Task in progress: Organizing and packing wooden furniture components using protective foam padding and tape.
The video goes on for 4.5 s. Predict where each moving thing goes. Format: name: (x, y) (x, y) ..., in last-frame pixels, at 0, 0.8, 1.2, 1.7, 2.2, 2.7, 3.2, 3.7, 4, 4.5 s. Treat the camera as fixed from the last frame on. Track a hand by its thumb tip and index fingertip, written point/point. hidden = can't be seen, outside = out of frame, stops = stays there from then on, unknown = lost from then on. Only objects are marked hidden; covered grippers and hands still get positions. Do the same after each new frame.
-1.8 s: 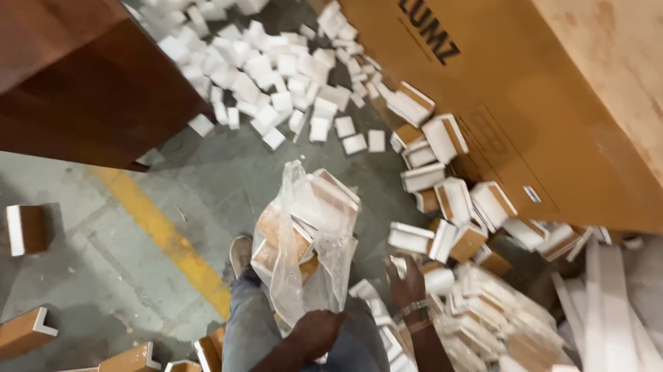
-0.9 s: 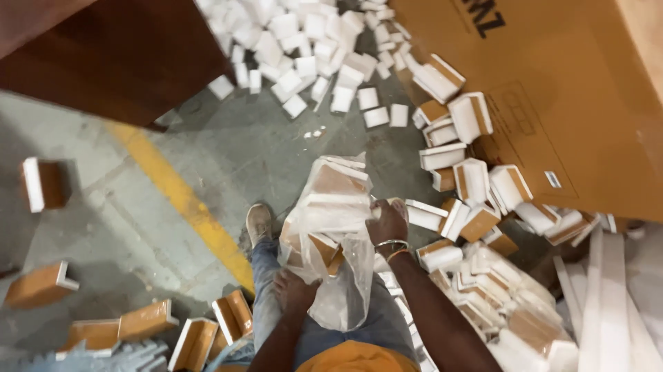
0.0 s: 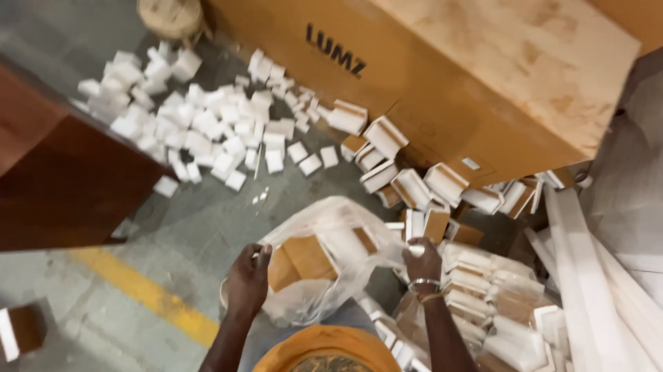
clear plastic bag of corner protectors: (326, 258) (463, 224) (464, 150) (404, 80) (380, 92) (333, 150) (388, 167) (447, 166) (400, 164) (353, 206)
roll of clear tape: (417, 249) (560, 249) (525, 252) (457, 271) (447, 293) (440, 311) (449, 311) (450, 291) (459, 310) (525, 210)
left hand: (267, 247)/(263, 254) (415, 152)/(414, 158) (413, 126)/(409, 132) (393, 81)/(388, 90) (355, 95)/(348, 101) (294, 154)/(290, 154) (336, 176)/(335, 184) (409, 160)/(411, 174) (352, 155)/(354, 166) (311, 208)/(313, 220)
right hand: (404, 251)/(412, 243) (544, 240)/(552, 236) (522, 242)/(525, 238) (458, 265)/(463, 260) (419, 273)/(414, 269) (441, 309)/(447, 307) (455, 305)/(459, 300) (456, 287)/(457, 281) (465, 304)/(460, 297) (518, 215)/(545, 197)

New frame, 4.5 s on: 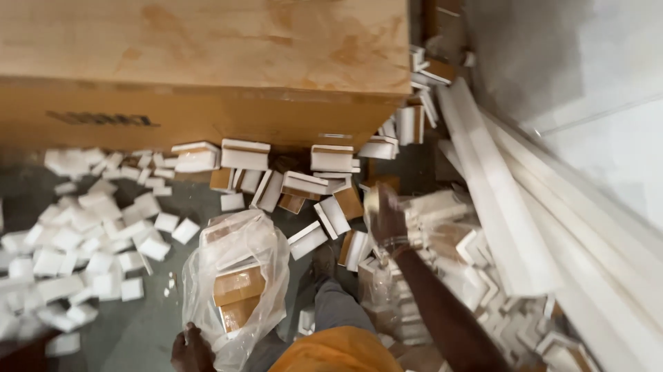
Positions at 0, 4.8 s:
foam and cardboard corner protector: (307, 240) (319, 201)
right hand: (372, 210)/(382, 182) (337, 209)/(344, 200)

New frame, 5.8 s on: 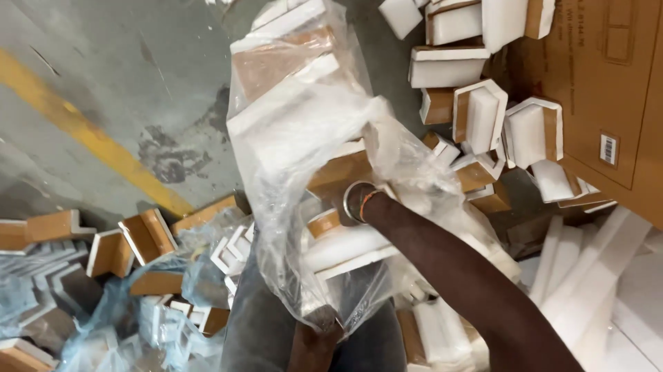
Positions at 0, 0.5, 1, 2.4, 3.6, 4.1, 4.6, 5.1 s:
clear plastic bag of corner protectors: (321, 160) (323, 172) (310, 173) (319, 175) (286, 162) (302, 151) (315, 141) (328, 132)
foam and cardboard corner protector: (347, 244) (352, 211) (335, 229) (334, 213) (317, 195) stops
foam and cardboard corner protector: (429, 184) (429, 184) (429, 184) (429, 184) (429, 184) (449, 183) (436, 187) (516, 192)
left hand: (334, 332)/(334, 323) (334, 335)/(327, 321) (327, 326)/(327, 325) (326, 319)/(323, 317) (300, 309)/(289, 307) unknown
right hand: (345, 210)/(342, 206) (360, 217)/(342, 188) (394, 235)/(383, 228) (354, 218)/(350, 201) (489, 208)/(490, 204) (446, 195)/(457, 187) (456, 194)/(464, 171) (561, 211)/(566, 195)

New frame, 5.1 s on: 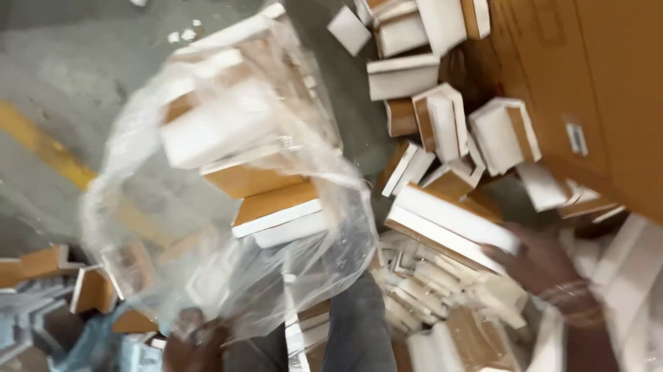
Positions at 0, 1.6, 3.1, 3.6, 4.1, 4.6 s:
clear plastic bag of corner protectors: (238, 176) (201, 208) (264, 215) (249, 203) (159, 221) (166, 199)
foam and cardboard corner protector: (451, 227) (242, 273) (260, 272) stops
foam and cardboard corner protector: (440, 122) (440, 122) (460, 101) (316, 252) (287, 185) (274, 257)
left hand: (223, 348)/(211, 337) outside/(197, 357) (247, 369)/(268, 361) (254, 363)/(249, 360) (170, 310)/(95, 304) (115, 251)/(101, 252)
right hand: (485, 252)/(493, 233) (247, 298)/(220, 238) (442, 113)/(483, 91) (295, 260)/(312, 203) (224, 221)/(172, 184) (175, 279)/(164, 234)

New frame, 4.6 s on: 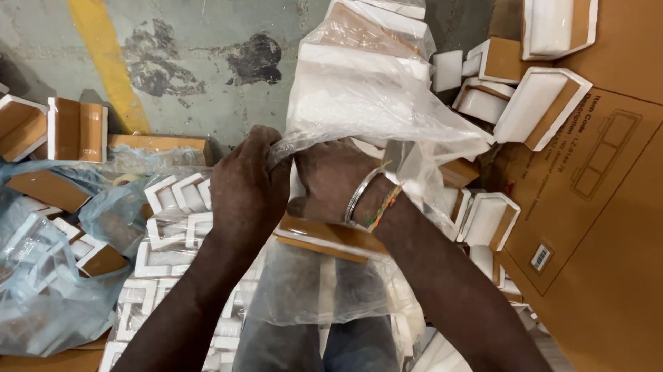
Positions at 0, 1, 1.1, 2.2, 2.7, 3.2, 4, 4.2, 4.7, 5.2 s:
clear plastic bag of corner protectors: (357, 145) (370, 146) (369, 147) hidden hidden (333, 133) (333, 133) (333, 133) (328, 143) (331, 127)
foam and cardboard corner protector: (326, 222) (330, 187) (324, 183) (329, 156) stops
foam and cardboard corner protector: (489, 220) (489, 220) (489, 220) (489, 220) (477, 182) (528, 210) (310, 256) (289, 173) (280, 179) (279, 199)
left hand: (288, 152)/(276, 145) (305, 154)/(307, 136) (302, 155)/(306, 137) unknown
right hand: (299, 205)/(304, 158) (328, 184)/(340, 145) (329, 190)/(343, 147) (446, 220)/(459, 216) (467, 198)/(492, 212) (495, 237)/(499, 233) (349, 261)/(338, 200) (326, 222)/(344, 136) (295, 226)/(289, 165) (285, 245)/(288, 190)

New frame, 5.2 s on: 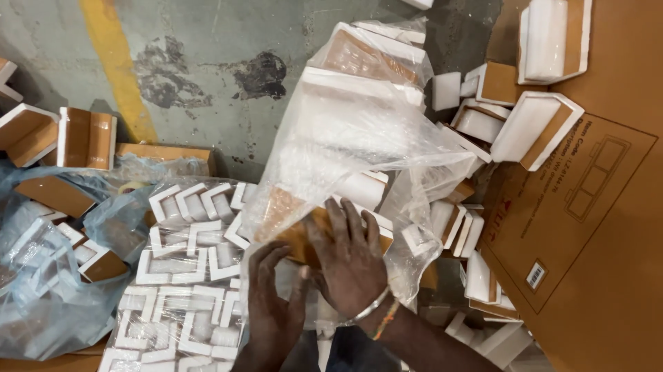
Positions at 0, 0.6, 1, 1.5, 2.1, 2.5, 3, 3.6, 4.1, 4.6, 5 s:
clear plastic bag of corner protectors: (352, 165) (352, 165) (352, 165) (357, 150) (363, 156) (356, 160) (362, 154) stops
foam and cardboard corner protector: (311, 227) (349, 214) (342, 224) (331, 215) (330, 217) (344, 216) (354, 217) (346, 227) (350, 215) (353, 205) (373, 206)
left hand: (308, 273)/(289, 250) (328, 270)/(291, 198) (302, 251)/(308, 196) (256, 183)/(263, 177) (266, 178)/(288, 180) (275, 199)/(285, 201) (299, 209)/(295, 188) (303, 225)/(289, 194) (309, 206)/(308, 196) (310, 196)/(304, 190) (344, 209)/(350, 189)
right hand: (305, 261)/(309, 210) (336, 270)/(401, 220) (372, 242)/(411, 196) (360, 238)/(401, 217) (357, 240)/(390, 206) (368, 238)/(415, 207) (372, 247)/(413, 202) (366, 249)/(396, 196) (365, 234)/(397, 188) (366, 222)/(393, 187) (368, 228)/(408, 190)

